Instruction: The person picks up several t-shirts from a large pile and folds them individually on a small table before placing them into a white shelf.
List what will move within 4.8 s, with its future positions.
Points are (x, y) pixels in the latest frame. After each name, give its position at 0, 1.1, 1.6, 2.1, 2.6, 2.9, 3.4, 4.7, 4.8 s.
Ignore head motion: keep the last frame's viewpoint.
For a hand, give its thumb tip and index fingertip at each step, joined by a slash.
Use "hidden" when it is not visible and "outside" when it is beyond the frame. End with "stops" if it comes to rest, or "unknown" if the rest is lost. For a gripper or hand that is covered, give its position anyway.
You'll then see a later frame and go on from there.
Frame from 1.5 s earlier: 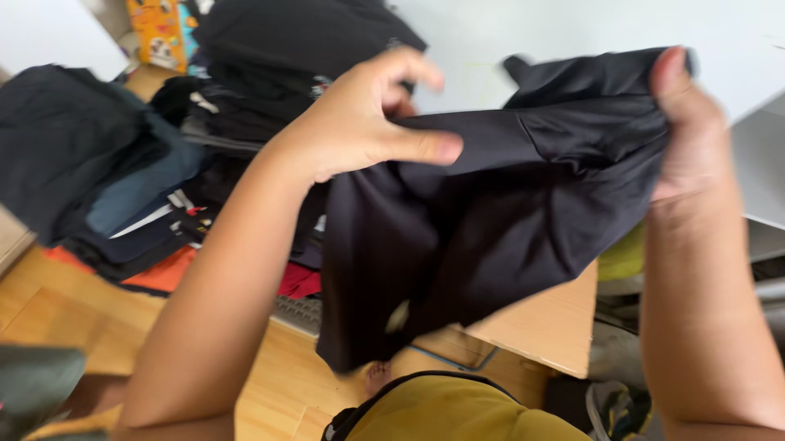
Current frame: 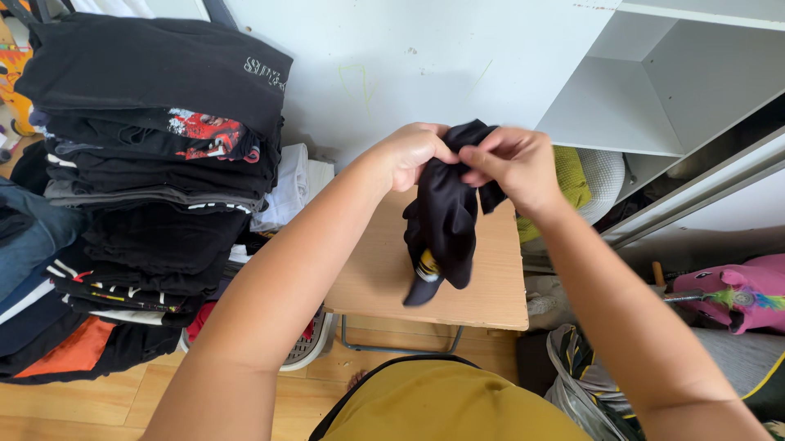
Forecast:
black t-shirt with orange logo: (446, 214) (446, 177) (407, 217) (447, 200) (459, 186) (472, 182) (474, 178) (483, 174) (484, 169)
left hand: (453, 155)/(468, 145) (364, 86)/(417, 101) (358, 143)/(359, 137) (312, 137)/(305, 111) (291, 104)/(296, 94) (291, 89)/(292, 83) (306, 115)/(309, 88) (300, 99)/(297, 86) (297, 95)/(297, 79)
right hand: (465, 158)/(474, 147) (549, 192)/(473, 197) (559, 171)/(552, 180) (614, 164)/(627, 156) (658, 165)/(660, 145) (684, 143)/(681, 140) (693, 152)/(697, 137) (709, 151)/(715, 146) (734, 149)/(739, 149)

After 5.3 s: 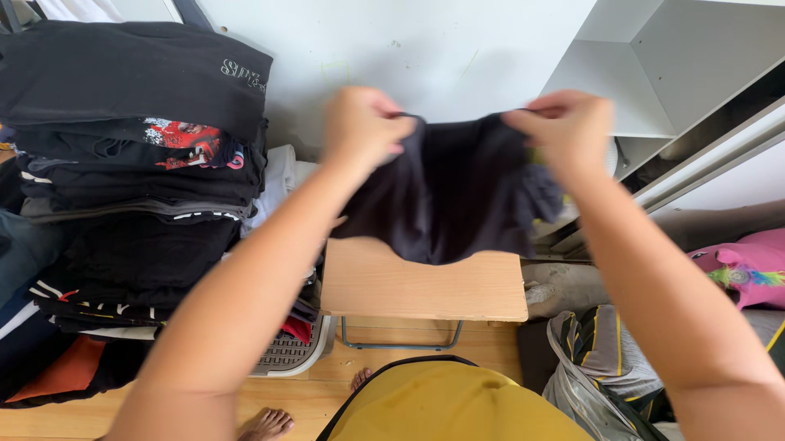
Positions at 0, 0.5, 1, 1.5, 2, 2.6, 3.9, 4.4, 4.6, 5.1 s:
black t-shirt with orange logo: (448, 190) (441, 215) (462, 176) (443, 168) (440, 192) (443, 197) (423, 260) stops
left hand: (408, 122)/(398, 118) (447, 111)/(452, 124) (387, 199)/(390, 177) (376, 120)/(359, 121) (372, 152)/(373, 120) (360, 224)/(366, 226) (371, 318)/(377, 297) (369, 317)/(380, 295) (402, 329)/(415, 319) (448, 335)/(454, 305)
right hand: (512, 115)/(527, 113) (456, 142)/(460, 121) (525, 97)/(536, 85) (571, 118)/(563, 121) (556, 144)/(556, 138) (524, 222)/(520, 213) (498, 261)/(503, 268) (499, 273)/(521, 264) (492, 273)/(510, 266) (477, 262)/(487, 257)

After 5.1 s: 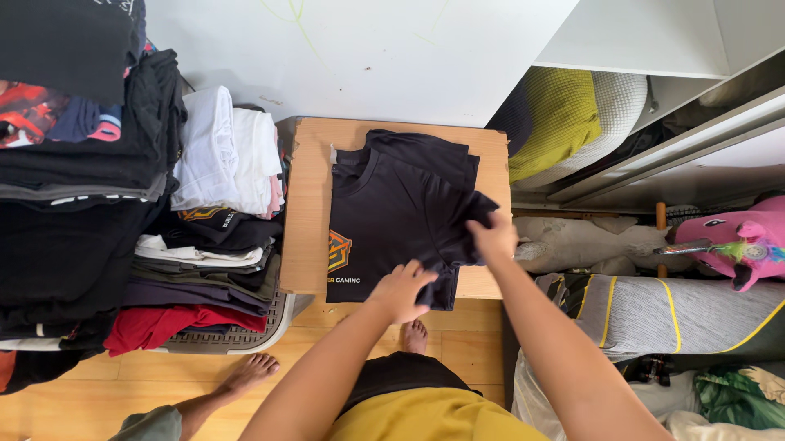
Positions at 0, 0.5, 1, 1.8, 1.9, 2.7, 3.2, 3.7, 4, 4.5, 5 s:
left hand: (425, 312)/(435, 278) (451, 255)/(433, 223) (425, 234)/(419, 225) (424, 230)/(426, 226) (424, 230)/(425, 227) (459, 272)/(432, 226) (448, 274)/(432, 225) (448, 277)/(436, 228) (455, 275)/(437, 228) (460, 240)/(448, 228) (457, 251)/(448, 219)
right hand: (469, 223)/(481, 217) (471, 222)/(494, 215) (471, 221)/(467, 217) (480, 230)/(500, 228) (481, 217)/(491, 222) (461, 175)/(474, 172) (475, 165)/(481, 167) (471, 183)/(473, 156) (469, 187)/(478, 154) (474, 232)/(486, 232) (472, 241)/(474, 216)

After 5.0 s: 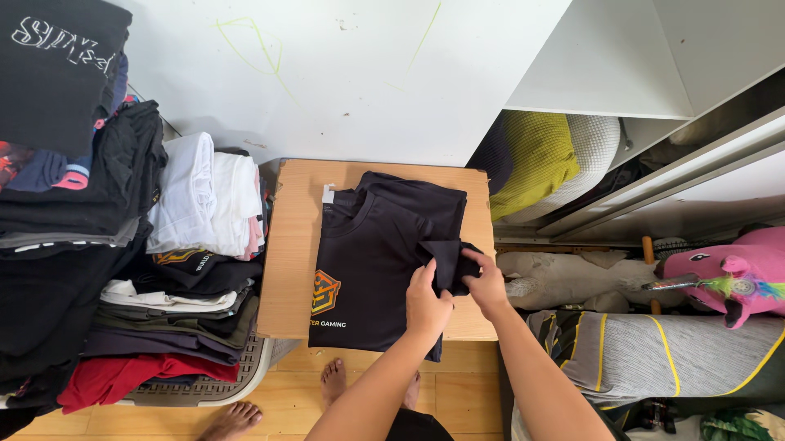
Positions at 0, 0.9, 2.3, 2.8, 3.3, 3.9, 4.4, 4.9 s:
left hand: (446, 292)/(435, 259) (465, 305)/(458, 255) (357, 218)/(353, 217) (425, 310)/(431, 282) (464, 302)/(461, 290) (438, 293)/(434, 287) (447, 288)/(432, 268) (338, 223)/(324, 213)
right hand: (462, 280)/(462, 254) (474, 279)/(492, 253) (465, 285)/(488, 253) (472, 271)/(488, 249) (467, 255)/(484, 240) (466, 255)/(463, 248) (467, 269)/(480, 257) (433, 228)/(436, 221)

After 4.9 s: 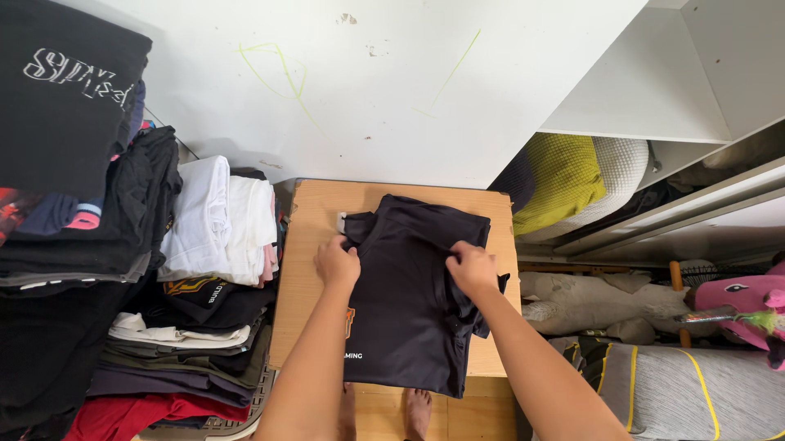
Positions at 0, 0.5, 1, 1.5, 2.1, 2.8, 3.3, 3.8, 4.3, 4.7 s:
left hand: (353, 250)/(339, 239) (387, 233)/(377, 229) (396, 217)/(389, 196) (386, 223)/(383, 209) (366, 193)/(364, 192) (363, 198)/(362, 196) (353, 191)/(340, 192) (369, 321)/(356, 311) (435, 396)/(446, 348) (455, 341)/(446, 271)
right hand: (452, 258)/(455, 250) (466, 244)/(501, 221) (470, 244)/(471, 234) (472, 229)/(471, 227) (463, 222)/(463, 224) (436, 250)/(449, 212) (447, 250)/(464, 221) (464, 290)/(491, 260) (512, 314)/(519, 283) (512, 303)/(531, 285)

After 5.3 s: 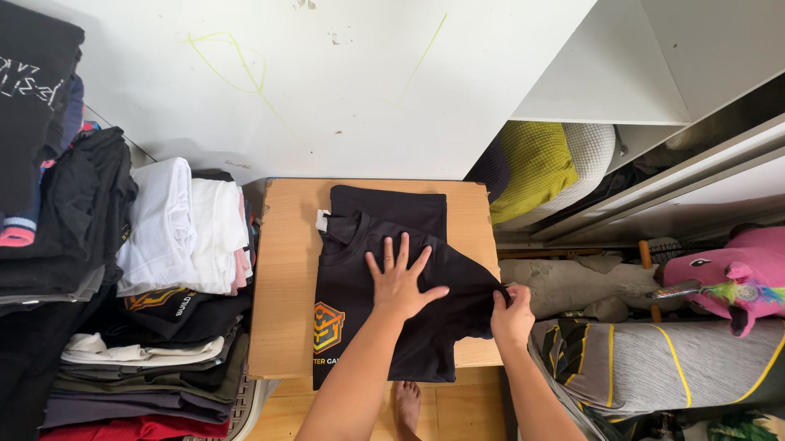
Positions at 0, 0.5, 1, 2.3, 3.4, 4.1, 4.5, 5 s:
black t-shirt with orange logo: (386, 287) (387, 287) (386, 285) (386, 285) (373, 288) stops
left hand: (448, 291)/(429, 245) (424, 290)/(407, 271) (430, 313)/(432, 268) (427, 279)/(428, 278) (408, 310)/(400, 248) (410, 313)/(410, 248) stops
right hand: (498, 294)/(510, 292) (411, 334)/(405, 313) (458, 315)/(471, 295) (475, 291)/(490, 293) (461, 278)/(454, 268) (430, 254)/(426, 235) (431, 243)/(437, 240) (428, 318)/(420, 306)

